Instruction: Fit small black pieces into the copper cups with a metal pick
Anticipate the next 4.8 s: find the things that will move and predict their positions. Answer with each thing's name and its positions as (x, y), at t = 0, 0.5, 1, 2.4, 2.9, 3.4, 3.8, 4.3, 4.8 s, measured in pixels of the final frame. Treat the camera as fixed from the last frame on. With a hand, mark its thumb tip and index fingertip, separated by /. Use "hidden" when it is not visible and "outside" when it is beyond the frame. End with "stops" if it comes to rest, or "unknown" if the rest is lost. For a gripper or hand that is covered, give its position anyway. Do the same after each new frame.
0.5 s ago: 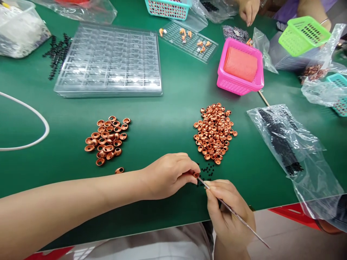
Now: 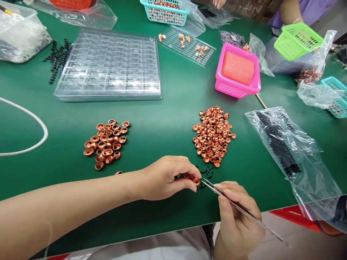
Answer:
metal tweezers (pick): (245, 212) (247, 224) (214, 226) hidden hidden (212, 216) (226, 219) (225, 218) (256, 199)
small copper cup: (196, 181) (196, 183) (185, 185) (191, 192) (193, 192) (143, 145) stops
left hand: (198, 186)/(200, 185) (198, 188)/(201, 186) (185, 186)/(184, 189) (188, 201)/(195, 200) (191, 203)/(194, 196) (142, 149)/(145, 150) (191, 144)/(194, 141) (188, 149)/(191, 151) (188, 173)/(193, 173)
right hand: (224, 198)/(228, 196) (230, 203)/(222, 194) (203, 196)/(200, 194) unknown

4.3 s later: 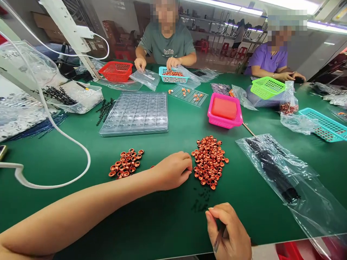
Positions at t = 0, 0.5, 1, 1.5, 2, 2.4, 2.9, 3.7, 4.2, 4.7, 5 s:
metal tweezers (pick): (220, 237) (247, 218) (248, 214) (245, 212) (242, 214) (243, 211) (226, 177) (215, 169) (209, 179) stops
left hand: (188, 172)/(190, 174) (188, 194)/(192, 195) (188, 197)/(191, 193) (187, 197)/(190, 195) (188, 192)/(191, 192) (188, 195)/(192, 196) (187, 197)/(191, 198) stops
right hand: (210, 215)/(209, 214) (249, 214)/(231, 201) (236, 206)/(231, 204) (229, 204)/(232, 201) (225, 208)/(229, 202) (227, 203)/(232, 199) (211, 177)/(212, 169) (204, 169)/(203, 166) (202, 179)/(194, 169) stops

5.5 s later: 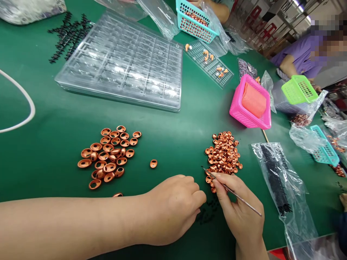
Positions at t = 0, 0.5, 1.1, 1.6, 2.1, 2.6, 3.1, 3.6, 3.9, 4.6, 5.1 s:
metal tweezers (pick): (232, 191) (232, 190) (234, 190) (229, 188) (227, 188) (226, 188) (226, 187) (225, 185) (225, 185) (258, 183) (256, 181)
small copper cup: hidden hidden hidden (200, 205) (200, 205) (199, 205) (199, 203) (198, 203) (198, 202) (196, 202) (193, 215)
left hand: (196, 209)/(199, 209) (196, 207)/(200, 206) (196, 208)/(199, 207) (195, 208)/(200, 206) (196, 208)/(200, 207) (196, 208)/(200, 206) (195, 208)/(200, 206) (195, 208)/(201, 205) (195, 208)/(200, 204) (194, 211)/(196, 207) (192, 222)/(192, 219)
right hand: (216, 186)/(215, 178) (217, 185)/(216, 175) (219, 183)/(219, 174) (216, 182)/(214, 174) (215, 182)/(213, 175) (215, 182)/(213, 175) (216, 180)/(212, 174) (215, 177)/(211, 169) (215, 179)/(212, 171) (242, 176)/(242, 171) (244, 177)/(239, 172)

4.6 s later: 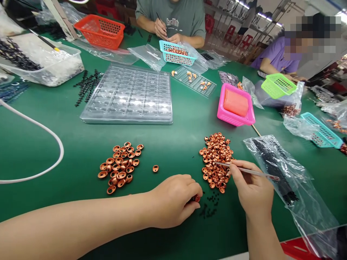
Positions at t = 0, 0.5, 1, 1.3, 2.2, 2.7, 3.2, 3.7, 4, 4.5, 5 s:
metal tweezers (pick): (246, 170) (244, 169) (244, 172) (245, 171) (243, 211) (250, 223) (244, 225) (244, 228) (244, 228) (254, 241) (245, 237)
small copper cup: (197, 198) (195, 209) (169, 182) (170, 173) (198, 187) (198, 187) (198, 187) (198, 187) (198, 187) (198, 189) (198, 191)
left hand: (196, 206)/(197, 202) (195, 215)/(195, 212) (172, 187)/(171, 183) (176, 178)/(174, 173) (198, 192)/(202, 191) (197, 190)/(201, 191) (197, 191)/(201, 191) (197, 191)/(201, 191) (197, 191)/(201, 190) (197, 192)/(200, 192) (198, 194)/(199, 195)
right hand: (232, 167)/(233, 163) (232, 166)/(229, 164) (231, 170)/(227, 168) (234, 168)/(229, 164) (229, 205)/(227, 199) (230, 215)/(232, 212) (225, 218)/(226, 215) (224, 219)/(225, 215) (224, 219)/(225, 215) (231, 226)/(236, 223) (226, 227)/(231, 222)

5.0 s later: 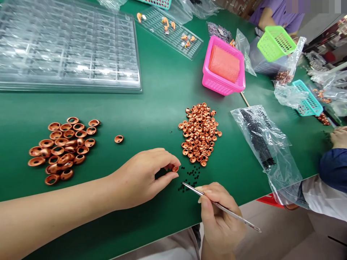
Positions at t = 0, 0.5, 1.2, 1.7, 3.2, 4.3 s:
metal tweezers (pick): (222, 207) (219, 206) (219, 206) (220, 209) (217, 211) (215, 214)
small copper cup: (175, 168) (175, 168) (175, 168) (176, 167) (178, 177) (177, 178)
left hand: (175, 171)/(177, 172) (175, 171)/(177, 170) (177, 173)/(176, 168) (177, 172)/(179, 167) (179, 182)/(185, 177) (178, 180)/(186, 177)
right hand: (204, 199)/(208, 195) (201, 198)/(205, 196) (200, 199)/(206, 196) (200, 202)/(207, 199) (198, 197)/(198, 195) (195, 198)/(196, 195)

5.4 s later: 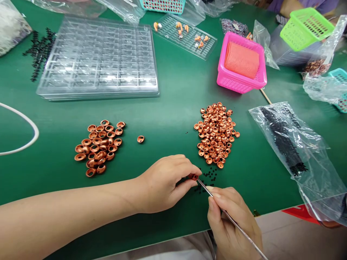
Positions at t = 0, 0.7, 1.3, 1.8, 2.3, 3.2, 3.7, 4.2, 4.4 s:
metal tweezers (pick): (232, 220) (233, 220) (232, 221) (241, 224) (247, 222) (240, 220) (238, 215) (259, 207) (258, 208)
right hand: (211, 202)/(213, 198) (210, 201)/(212, 196) (211, 204)/(212, 200) (216, 203)/(220, 202) (222, 205)/(228, 204) (216, 202)/(219, 200) (215, 200)/(214, 198) (241, 197)/(246, 197) (240, 198)/(245, 197)

